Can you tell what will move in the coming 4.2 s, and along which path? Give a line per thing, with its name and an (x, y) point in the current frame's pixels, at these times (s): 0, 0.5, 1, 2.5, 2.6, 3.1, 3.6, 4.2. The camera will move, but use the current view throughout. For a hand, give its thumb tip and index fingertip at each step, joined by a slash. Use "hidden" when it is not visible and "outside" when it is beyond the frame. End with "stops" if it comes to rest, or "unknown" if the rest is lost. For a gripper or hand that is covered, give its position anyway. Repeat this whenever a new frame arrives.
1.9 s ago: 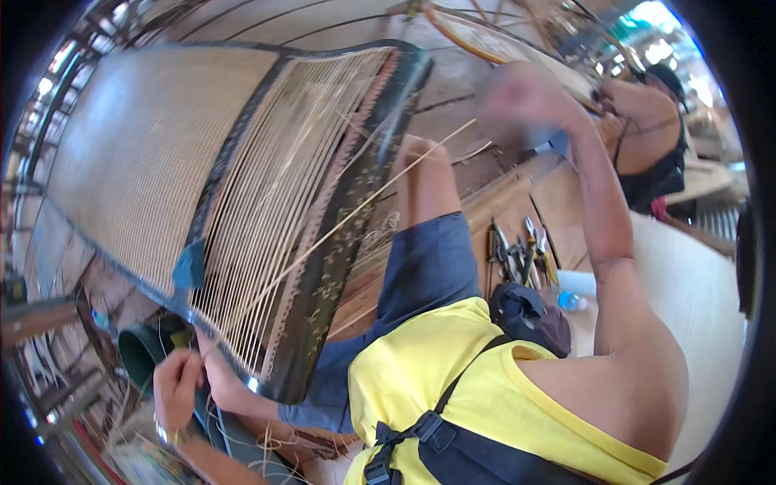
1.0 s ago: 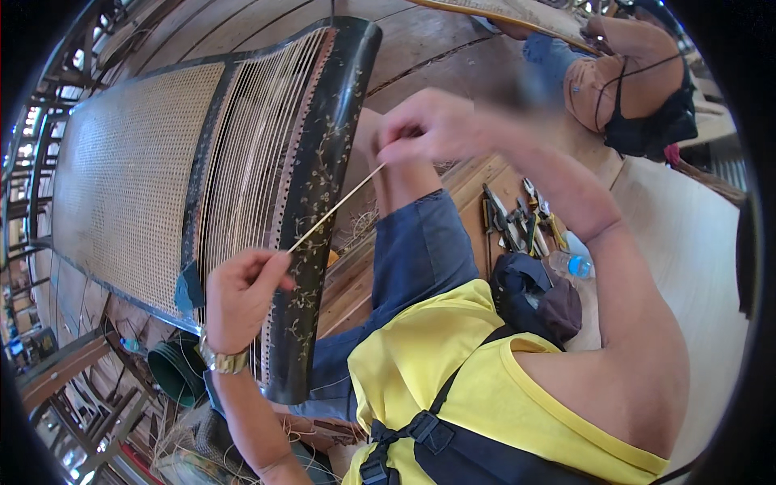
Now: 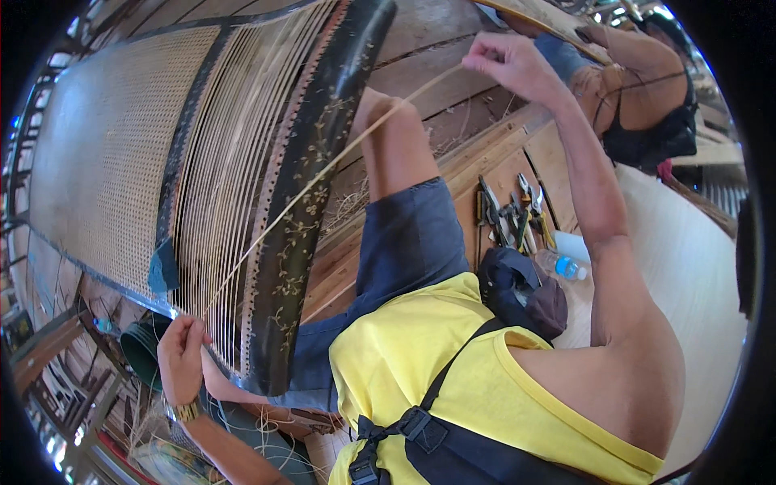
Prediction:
long thin rattan strand: (318, 177) (403, 113) (399, 202) (375, 144) (375, 144) (375, 144) hidden hidden
black two-handled spokeshave: (495, 211) (495, 211) (495, 211) (488, 215) (487, 216) (492, 212) (504, 200) (465, 175)
left hand: (196, 323)/(202, 326) (157, 295)/(162, 305) (235, 261)/(240, 253) (252, 251)/(257, 243) (252, 252)/(258, 244) (258, 253)/(264, 246) (410, 209)/(418, 200) (458, 144)/(458, 165)
right hand: (466, 74)/(468, 70) (564, 65)/(570, 69) (552, 192)/(572, 181) (492, 234)/(498, 227) (493, 234)/(498, 230) (495, 231)/(500, 222) (505, 217)/(513, 207) (476, 195)/(482, 169)

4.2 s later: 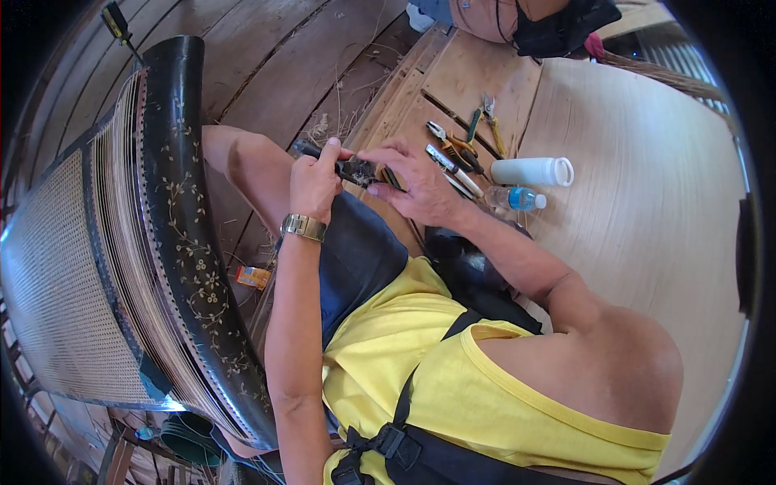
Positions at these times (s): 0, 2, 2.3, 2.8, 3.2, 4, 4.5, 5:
long thin rattan strand: hidden hidden hidden hidden hidden hidden (314, 154) (331, 148)
black two-handled spokeshave: (354, 170) (347, 165) (346, 168) (349, 170) (350, 170) (351, 165) (358, 162) (363, 149)
left hand: (336, 138)/(349, 157) (310, 146)/(336, 153) (311, 147)/(336, 154) (315, 147)/(338, 155) (318, 149)/(340, 158) (332, 154)/(336, 166) (326, 162)/(335, 161) (328, 175)/(345, 174)
right hand: (378, 183)/(372, 152) (420, 201)/(421, 192) (417, 204)/(422, 192) (418, 197)/(423, 190) (393, 168)/(398, 157) (377, 143)/(381, 150) (373, 156)/(375, 160) (382, 141)/(383, 147)

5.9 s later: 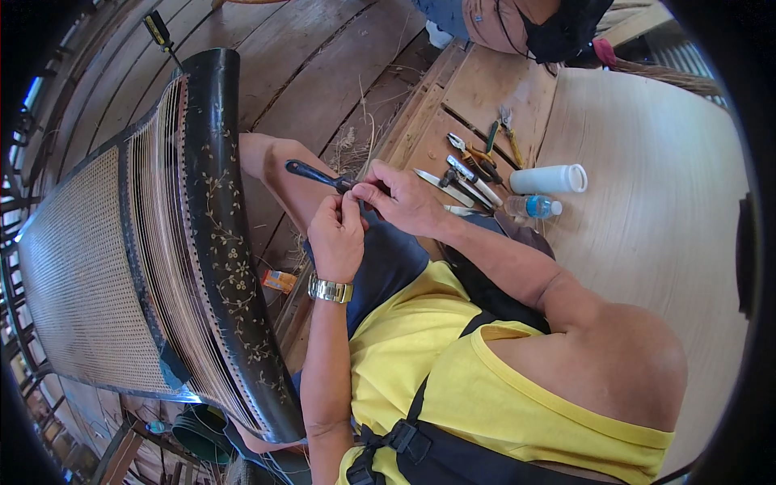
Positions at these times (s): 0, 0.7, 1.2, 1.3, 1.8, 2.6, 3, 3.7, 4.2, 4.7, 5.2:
long thin rattan strand: (359, 179) (340, 203) (310, 225) (295, 227) (283, 230) (286, 213) (262, 236) (278, 191) (119, 306) (253, 250) (246, 262)
black two-handled spokeshave: (352, 186) (365, 103) (304, 184) (285, 210) (344, 74) (274, 205) (346, 50) (267, 184) (354, 95) (325, 124) (302, 145)
left hand: (352, 194)/(358, 207) (316, 318)/(315, 336) (267, 334)/(224, 295) (295, 261)/(275, 250) (236, 439)/(245, 455) (283, 231)/(280, 247) (220, 467)/(223, 471) (277, 199)/(283, 220) (157, 361)/(161, 343) (321, 161)/(326, 168) (314, 168)/(314, 171)
right hand: (358, 186)/(367, 187) (367, 90)/(374, 103) (311, 175)/(321, 185) (290, 202)/(303, 210) (354, 61)/(357, 74) (279, 186)/(292, 197) (358, 38)/(360, 51) (270, 168)/(282, 177) (365, 79)/(368, 87) (350, 100)/(346, 112) (316, 153)/(322, 129)

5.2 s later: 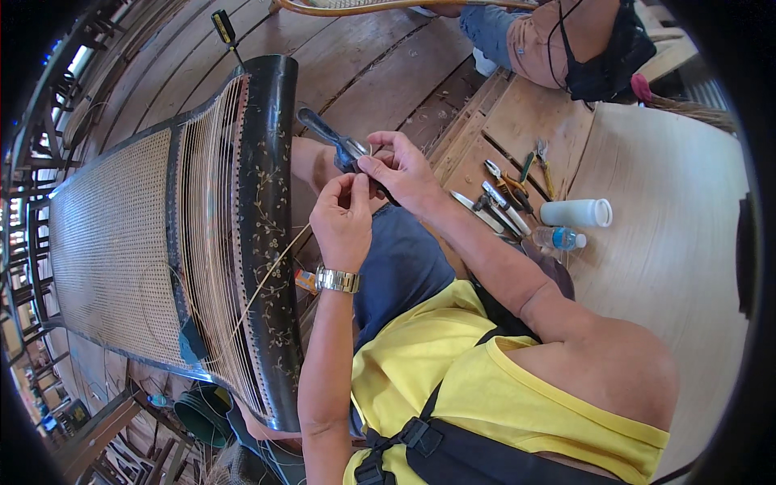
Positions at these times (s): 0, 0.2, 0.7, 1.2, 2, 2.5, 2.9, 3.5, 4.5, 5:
long thin rattan strand: (285, 252) (287, 255) (283, 253) (288, 259) (293, 221) (344, 177) (313, 100) (325, 123) (334, 227) (356, 330)
black two-handled spokeshave: (350, 154) (350, 153) (345, 169) (351, 179) (404, 116) (342, 206) (331, 194) (321, 225) (324, 209) (368, 190)
left hand: (360, 177)/(359, 179) (354, 177)/(360, 181) (352, 178)/(354, 183) (362, 194)/(362, 203) (244, 214)/(239, 210) (321, 142)/(303, 140) (321, 199)/(316, 199) (331, 236)/(331, 249) (314, 274)/(290, 256) (63, 281)/(70, 273)
right hand: (363, 163)/(371, 143) (363, 164)/(376, 132) (358, 166)/(362, 175) (360, 168)/(368, 183) (418, 105)/(423, 114) (361, 205)/(362, 199) (340, 193)/(346, 198) (327, 213)/(340, 224) (335, 197)/(349, 208) (372, 181)/(385, 191)

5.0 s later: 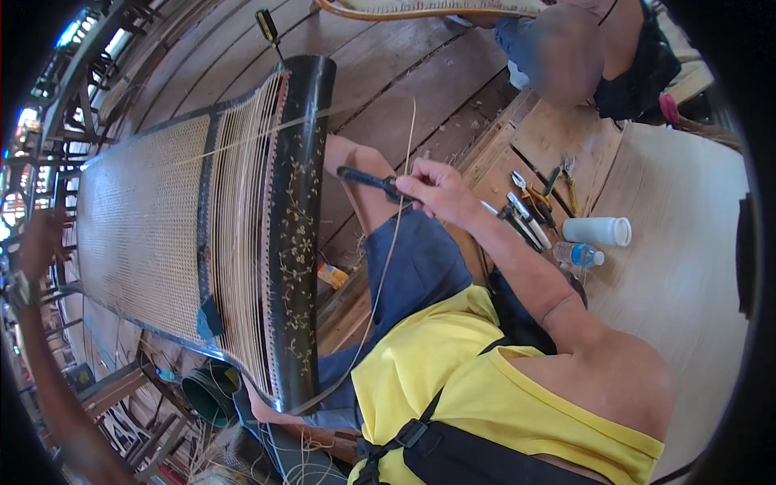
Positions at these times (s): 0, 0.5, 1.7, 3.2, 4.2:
long thin rattan strand: (370, 321) (361, 257) (348, 257) (374, 221) (305, 341)
black two-handled spokeshave: (395, 189) (386, 178) (414, 131) (379, 191) (482, 113)
left hand: (89, 244)/(96, 237) (335, 42)/(306, 23) (231, 446)/(207, 444) (364, 239)/(350, 224) (228, 421)/(216, 409)
right hand: (400, 181)/(411, 192) (393, 169)/(401, 183) (422, 120)/(430, 134) (386, 182)/(396, 190) (490, 105)/(491, 118)

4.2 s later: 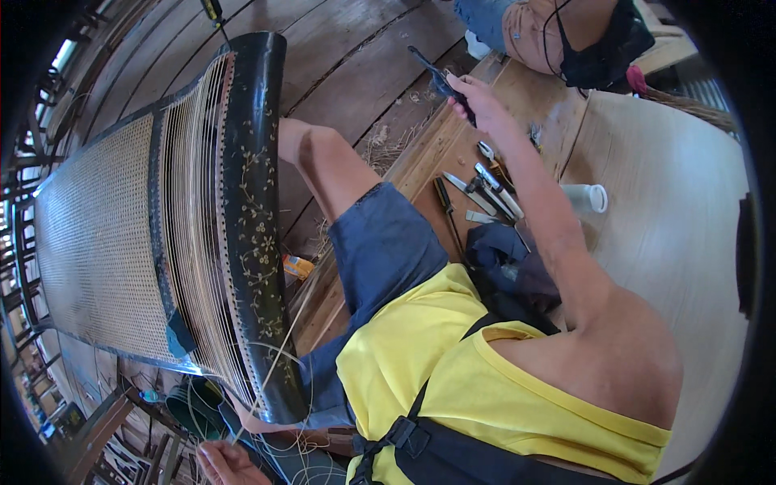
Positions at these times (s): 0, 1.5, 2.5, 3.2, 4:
long thin rattan strand: (281, 346) (331, 202) (347, 195) (344, 220) (332, 237)
black two-handled spokeshave: (443, 85) (448, 211) stops
yellow and green pruning shears: (535, 137) (535, 137) (375, 154) (420, 80) (419, 153)
left hand: (222, 445)/(207, 433) (342, 232)/(344, 227) (346, 222)/(356, 223) (333, 267)/(340, 266) (330, 258)/(336, 258)
right hand: (450, 76)/(451, 89) (483, 176)/(484, 177) (429, 199)/(362, 183) (426, 111)/(413, 98) (435, 197)/(427, 203)

